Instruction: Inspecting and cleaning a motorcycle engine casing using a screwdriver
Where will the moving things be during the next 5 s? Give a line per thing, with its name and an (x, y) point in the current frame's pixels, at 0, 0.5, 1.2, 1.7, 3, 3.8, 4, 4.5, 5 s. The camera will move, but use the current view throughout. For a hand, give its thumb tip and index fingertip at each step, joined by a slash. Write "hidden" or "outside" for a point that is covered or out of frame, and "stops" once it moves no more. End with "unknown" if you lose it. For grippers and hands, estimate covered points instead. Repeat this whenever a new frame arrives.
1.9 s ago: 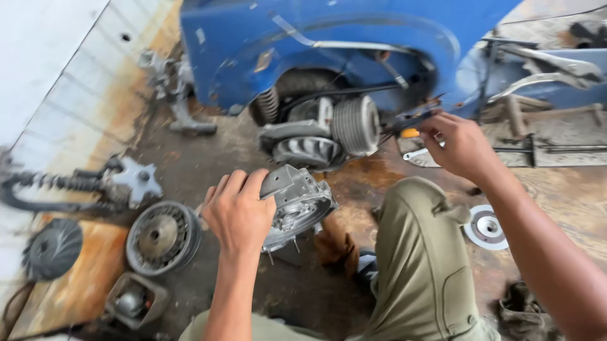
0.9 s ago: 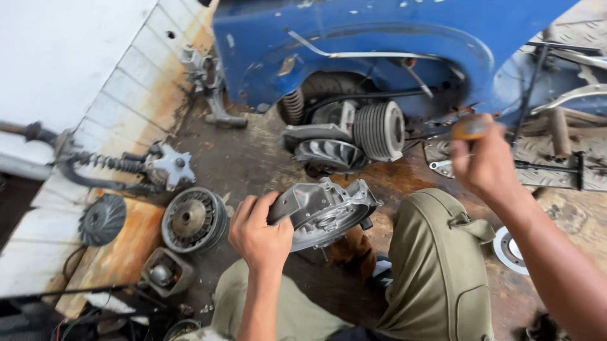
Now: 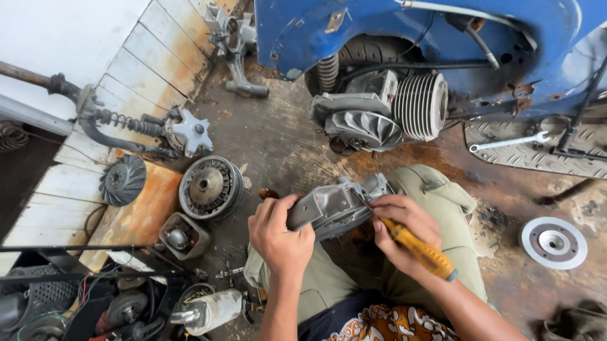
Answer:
grey metal engine casing: (337, 207) (339, 208) (341, 211) (342, 211) (340, 211) (330, 202) (318, 202) (308, 201) (316, 205)
yellow-handled screwdriver: (413, 242) (393, 256) (390, 265) (389, 266) (390, 264) (428, 236) (422, 219) (409, 212) (431, 215)
left hand: (296, 198)/(303, 200) (296, 202)/(303, 203) (307, 202)/(306, 206) (310, 201)/(306, 205) (306, 200)/(305, 204) (297, 209)/(291, 201) (284, 215)/(279, 202) (276, 214)/(269, 198) (278, 214)/(273, 200)
right hand: (372, 220)/(372, 211) (366, 222)/(364, 212) (361, 228)/(362, 219) (362, 229)/(362, 220) (360, 226)/(362, 219) (391, 214)/(393, 207) (389, 203)/(386, 201) (377, 198)/(376, 194) (406, 197)/(405, 191)

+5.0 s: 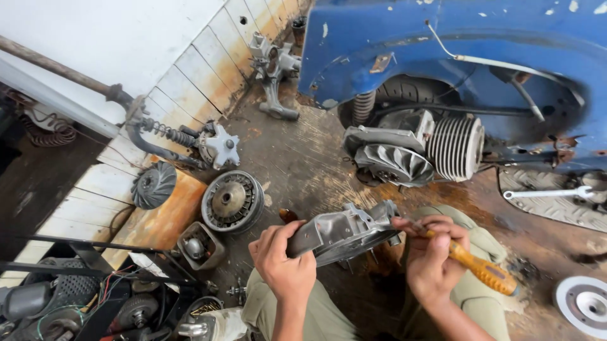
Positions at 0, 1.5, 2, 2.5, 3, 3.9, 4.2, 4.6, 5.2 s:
yellow-handled screwdriver: (465, 258) (454, 228) (438, 208) (439, 216) (436, 221) (433, 275) (432, 282) (436, 268) (437, 265)
left hand: (304, 238)/(302, 225) (301, 206)/(296, 210) (305, 204)/(298, 209) (339, 226)/(295, 198) (344, 228)/(296, 199) stops
right hand: (439, 236)/(437, 229) (409, 218)/(405, 223) (382, 223)/(388, 222) (381, 224)/(385, 226) (377, 226)/(383, 227) (377, 244)/(382, 247) (379, 243)/(385, 248) (377, 242)/(381, 245) (377, 242)/(379, 245)

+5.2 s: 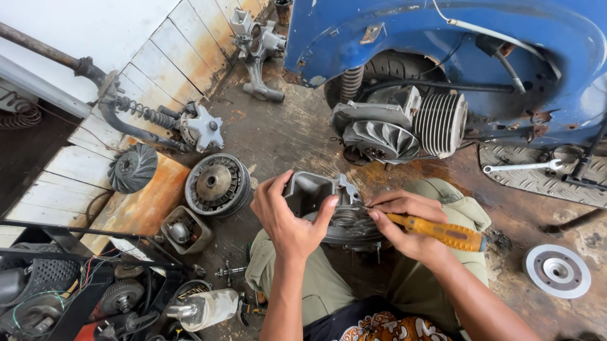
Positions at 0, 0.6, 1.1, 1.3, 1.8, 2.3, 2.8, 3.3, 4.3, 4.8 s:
yellow-handled screwdriver: (429, 228) (429, 215) (431, 212) (433, 215) (448, 206) (436, 230) (432, 230) (436, 226) (432, 220) (436, 236)
right hand: (370, 209)/(373, 213) (371, 203)/(377, 209) (369, 204)/(375, 208) (371, 204)/(375, 209) (397, 201)/(397, 200) (375, 218)/(378, 215) (373, 217)/(376, 214) (372, 220)/(376, 220) (372, 207)/(374, 212) (374, 212)/(377, 211)

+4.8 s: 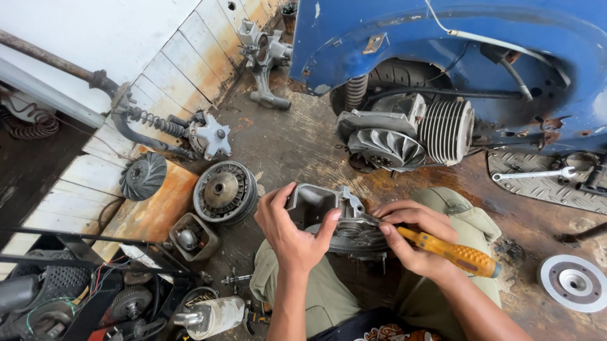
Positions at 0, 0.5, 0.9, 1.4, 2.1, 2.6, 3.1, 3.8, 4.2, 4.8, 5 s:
yellow-handled screwdriver: (440, 247) (433, 245) (433, 250) (439, 233) (438, 243) (438, 221) (438, 227) (441, 230) (443, 222) (445, 213) (438, 216)

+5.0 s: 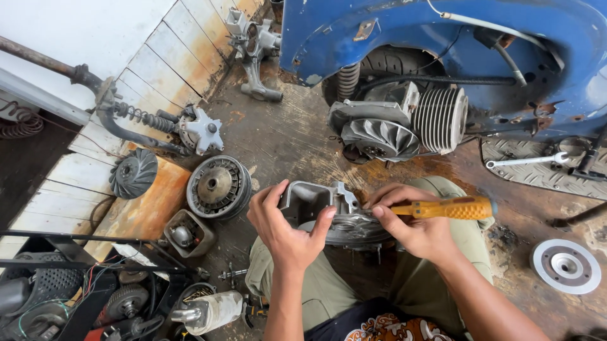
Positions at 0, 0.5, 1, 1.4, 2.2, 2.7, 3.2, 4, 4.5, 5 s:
yellow-handled screwdriver: (434, 209) (434, 217) (446, 195) (451, 197) (435, 226) (434, 230) (440, 225) (437, 212) (443, 203) (449, 199)
left hand: (339, 207)/(287, 179) (340, 206)/(288, 178) (334, 206)/(287, 181) (335, 206)/(287, 181) (332, 205)/(285, 178) (333, 207)/(285, 179) (333, 208)/(285, 180) (334, 209)/(286, 183) (334, 211)/(286, 183) (323, 206)/(285, 179)
right hand: (375, 209)/(380, 214) (370, 210)/(373, 213) (397, 193)/(395, 191) (400, 197)/(395, 194) (373, 221)/(374, 217) (373, 222)/(373, 217) (376, 224)/(384, 223) (377, 214)/(379, 217) (386, 212)/(391, 208) (394, 203)/(393, 198)

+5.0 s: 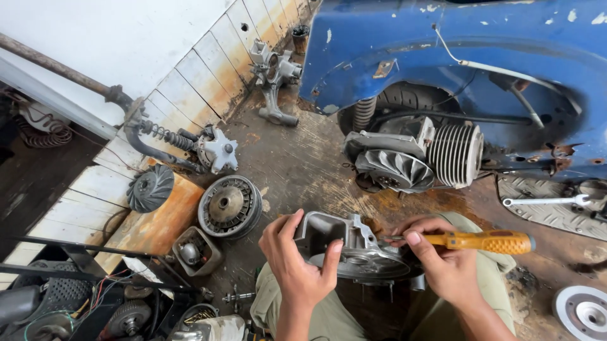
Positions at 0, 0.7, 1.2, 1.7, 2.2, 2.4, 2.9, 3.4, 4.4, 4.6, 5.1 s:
grey metal engine casing: (353, 248) (351, 254) (349, 249) (349, 249) (346, 248) (345, 247) (344, 249) (345, 248) (342, 250) (336, 257) (325, 256)
yellow-handled screwdriver: (467, 241) (430, 226) (408, 229) (414, 223) (398, 229) (401, 226) (394, 228) (396, 224) (405, 238) (425, 235) (433, 241)
left hand: (338, 241)/(301, 213) (325, 241)/(302, 211) (329, 226)/(303, 205) (329, 225)/(301, 205) (328, 223)/(300, 205) (327, 223)/(300, 205) (327, 224)/(299, 205) (326, 223)/(298, 204) (326, 230)/(301, 211) (318, 236)/(293, 222) (301, 251)/(289, 244)
right hand: (410, 240)/(409, 235) (375, 233)/(378, 234) (357, 234)/(366, 242) (364, 228)/(370, 234) (350, 235)/(357, 240) (351, 230)/(359, 237) (347, 232)/(354, 239) (349, 230)/(357, 237) (355, 242)/(359, 245) (375, 235)/(376, 239) (385, 235)/(382, 232)

